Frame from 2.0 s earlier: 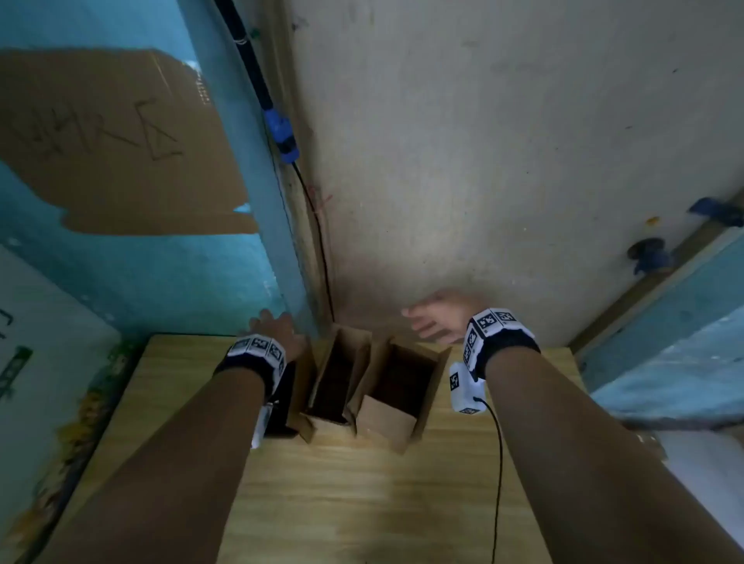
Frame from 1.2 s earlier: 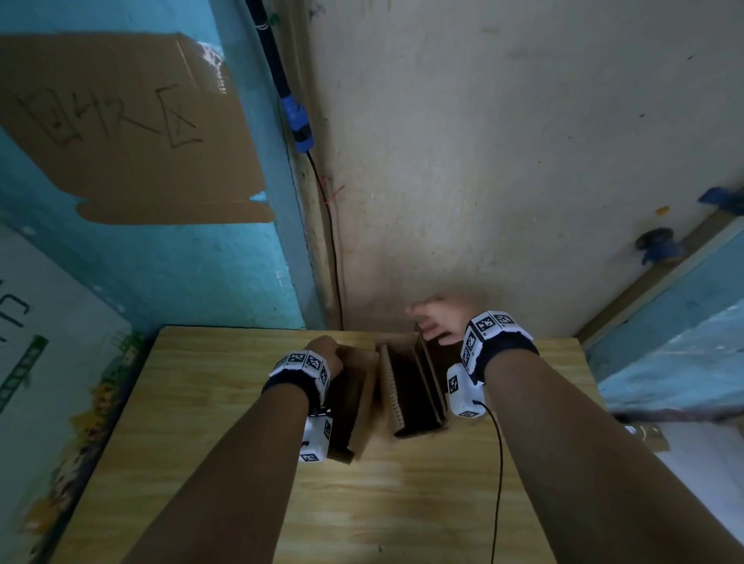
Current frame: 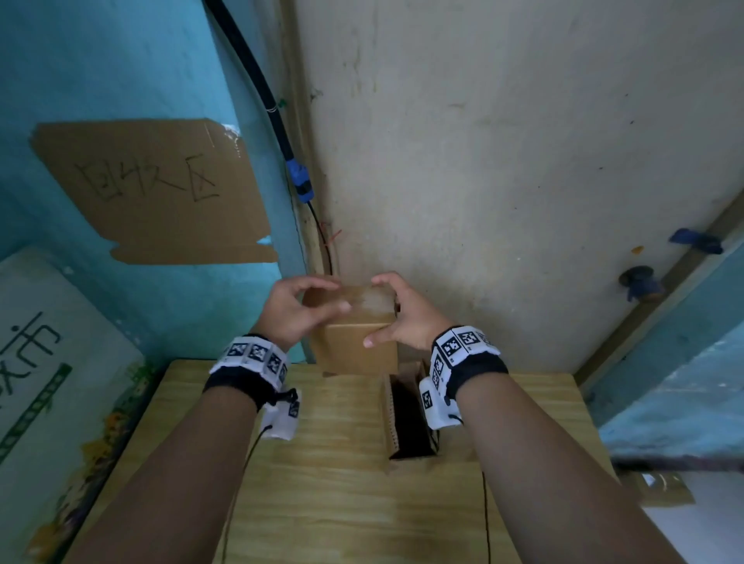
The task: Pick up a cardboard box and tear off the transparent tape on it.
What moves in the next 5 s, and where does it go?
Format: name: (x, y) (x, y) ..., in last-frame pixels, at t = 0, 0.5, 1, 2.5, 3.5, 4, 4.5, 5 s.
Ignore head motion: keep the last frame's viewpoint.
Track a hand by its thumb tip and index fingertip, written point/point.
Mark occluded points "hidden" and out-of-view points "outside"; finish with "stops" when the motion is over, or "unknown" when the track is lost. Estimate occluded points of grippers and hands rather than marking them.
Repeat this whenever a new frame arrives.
small taped cardboard box: (353, 331) (397, 332) (416, 331) (406, 343) (410, 341) (429, 337) (430, 339) (424, 338)
strip of transparent tape: (358, 301) (399, 319) (417, 324) (401, 326) (410, 321) (430, 319) (433, 329) (421, 330)
left hand: (347, 306)/(339, 290) (397, 359)/(387, 294) (414, 362)/(400, 296) (405, 365)/(383, 298) (410, 366)/(393, 302) (428, 360)/(411, 298) (424, 368)/(412, 303) (419, 370)/(406, 303)
right hand: (363, 347)/(370, 284) (404, 359)/(405, 311) (415, 364)/(420, 318) (407, 323)/(417, 322) (422, 319)/(421, 315) (445, 311)/(443, 313) (446, 314)/(445, 321) (425, 332)/(432, 322)

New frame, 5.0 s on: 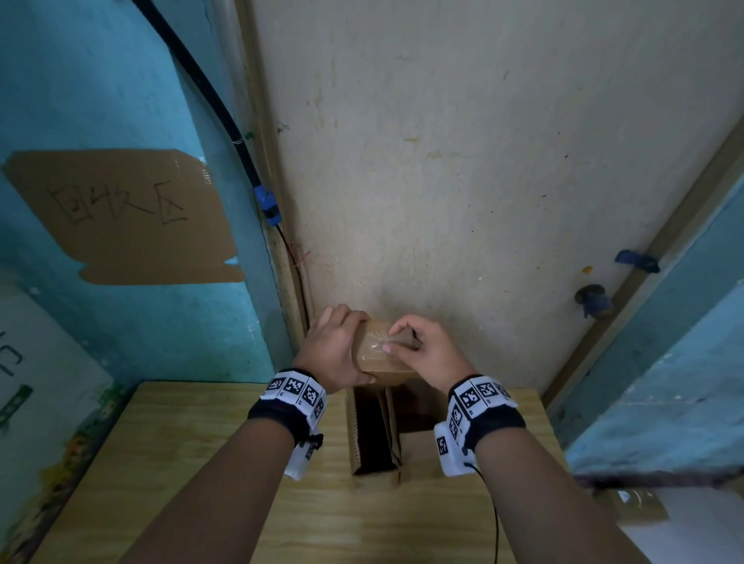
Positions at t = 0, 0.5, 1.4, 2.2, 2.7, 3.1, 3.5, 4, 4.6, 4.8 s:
small taped cardboard box: (381, 352) (381, 354) (380, 352) (354, 337) (355, 349) (343, 338) (342, 346) (345, 352) (318, 352) (324, 352)
strip of transparent tape: (379, 344) (378, 345) (374, 341) (381, 326) (382, 337) (395, 339) (398, 349) (404, 346) (386, 358) (380, 353)
left hand: (378, 383)/(367, 319) (377, 385)/(369, 321) (376, 379)/(369, 314) (351, 368)/(336, 308) (351, 383)/(341, 321) (330, 376)/(312, 314) (323, 381)/(311, 319) (317, 389)/(307, 332) (292, 399)/(279, 344) (295, 399)/(282, 344)
right hand: (381, 346)/(388, 336) (381, 348)/(381, 341) (376, 339)/(374, 336) (420, 315)/(412, 317) (388, 319)/(396, 325) (391, 353)/(394, 336) (411, 346)/(397, 344) (412, 351)/(404, 328) (366, 336)/(372, 346) (373, 341)/(383, 345)

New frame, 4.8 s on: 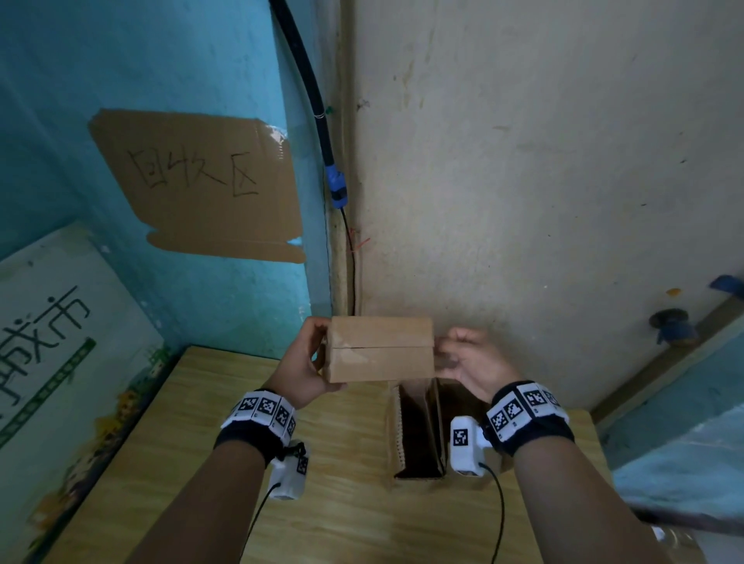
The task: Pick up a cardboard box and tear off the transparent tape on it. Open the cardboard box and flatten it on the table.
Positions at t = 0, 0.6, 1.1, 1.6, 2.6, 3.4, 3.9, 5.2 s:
small taped cardboard box: (381, 349) (353, 334) (361, 355) (352, 361) (360, 352) (367, 370) stops
strip of transparent tape: (442, 358) (434, 349) (428, 342) (418, 349) (415, 348) (420, 359) stops
left hand: (347, 393)/(338, 334) (332, 383)/(323, 321) (328, 398)/(324, 341) (319, 403)/(313, 349) (331, 366)/(322, 348) (331, 374)/(325, 376) (344, 390)/(342, 370) (332, 374)/(331, 377)
right hand: (434, 344)/(447, 350) (451, 354)/(443, 350) (422, 339)/(419, 351) (420, 327)/(409, 320) (374, 385)/(385, 328) (384, 402)/(390, 342) stops

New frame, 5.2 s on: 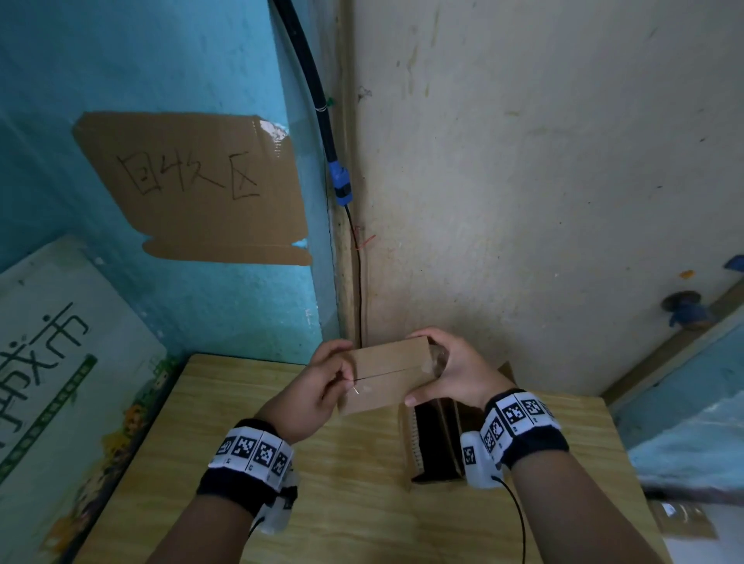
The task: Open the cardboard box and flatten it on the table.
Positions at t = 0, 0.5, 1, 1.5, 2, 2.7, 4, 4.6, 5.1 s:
small taped cardboard box: (387, 373) (383, 362) (389, 349) (393, 345) (376, 348) (388, 331) (352, 350) (352, 384) (326, 360)
strip of transparent tape: (439, 356) (437, 351) (443, 349) (446, 348) hidden hidden hidden hidden (420, 369)
left hand: (348, 380)/(347, 384) (344, 370)/(352, 365) (366, 362)/(344, 344) (328, 336)/(328, 345) (303, 329)/(310, 334) (307, 341)/(303, 349) (320, 361)/(318, 369) (332, 383)/(336, 365) (304, 372)/(307, 365)
right hand: (407, 405)/(404, 343) (400, 393)/(405, 332) (402, 386)/(415, 330) (404, 383)/(420, 330) (398, 386)/(403, 325) (413, 377)/(427, 322) (398, 373)/(401, 374) (419, 358)/(413, 366) (411, 376)/(406, 347)

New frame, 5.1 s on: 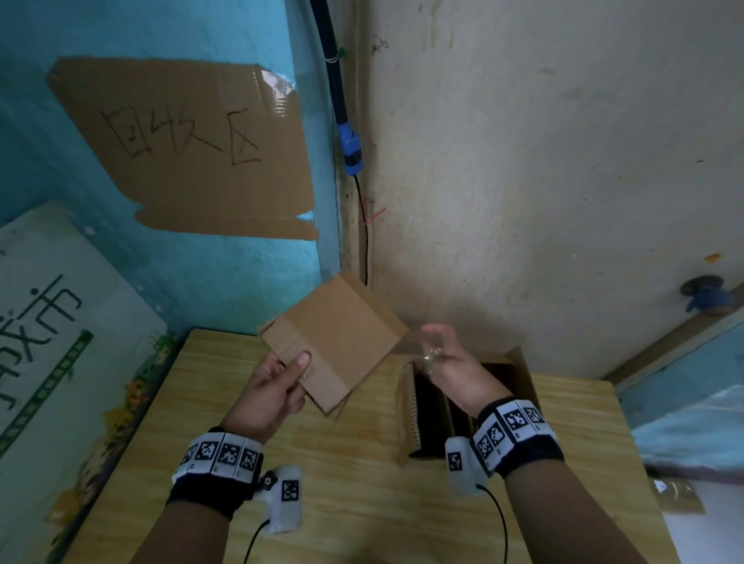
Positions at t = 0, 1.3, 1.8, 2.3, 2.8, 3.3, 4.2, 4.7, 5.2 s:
small taped cardboard box: (334, 342) (308, 367) (314, 397) (313, 383) (326, 385) (325, 398) (315, 352) (303, 359) (314, 377)
strip of transparent tape: (431, 352) hidden hidden (335, 450) (393, 431) (395, 433) (399, 441) hidden hidden
left hand: (311, 355)/(313, 347) (269, 371)/(274, 373) (268, 375)/(287, 382) (261, 367)/(275, 366) (246, 362)/(283, 363) (266, 383)/(266, 360) (281, 409)/(286, 414) (275, 412)/(283, 423) (242, 363)/(287, 394)
right hand: (421, 360)/(416, 328) (374, 371)/(371, 345) (339, 392)/(351, 371) (333, 423)/(333, 382) (352, 381)/(355, 370) (360, 385)/(356, 372) (346, 418)/(346, 380) (343, 383)/(377, 392) (356, 402)/(361, 409)

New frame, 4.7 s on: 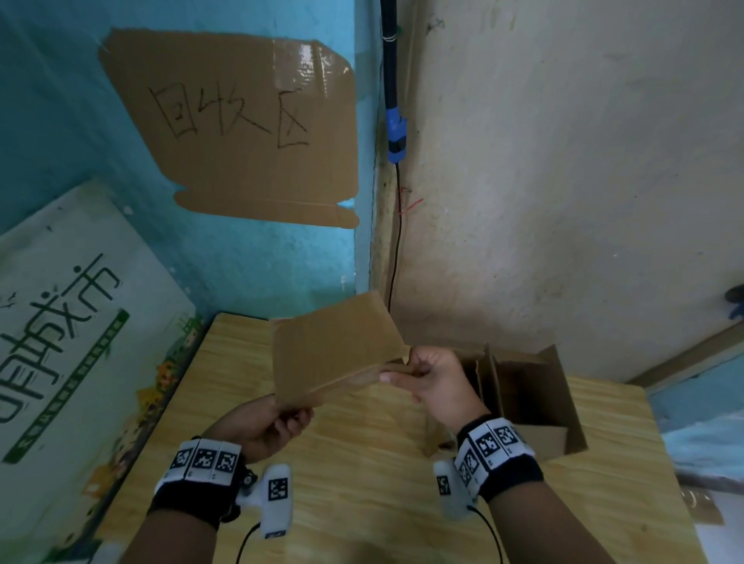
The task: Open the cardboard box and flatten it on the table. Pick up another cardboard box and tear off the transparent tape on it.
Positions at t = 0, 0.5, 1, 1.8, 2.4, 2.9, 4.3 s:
small taped cardboard box: (337, 349) (352, 366) (365, 369) (325, 365) (271, 363) (233, 346) (209, 345)
left hand: (307, 400)/(316, 411) (277, 349)/(320, 383) (324, 397)/(326, 394) (305, 396)/(285, 365) (326, 408)/(308, 367) (294, 400)/(265, 373) (266, 368)/(248, 374)
right hand: (380, 375)/(412, 386) (392, 396)/(398, 403) (401, 373)/(395, 374) (361, 387)/(358, 388) (322, 390)/(309, 396) (289, 397)/(275, 393) (334, 385)/(331, 376)

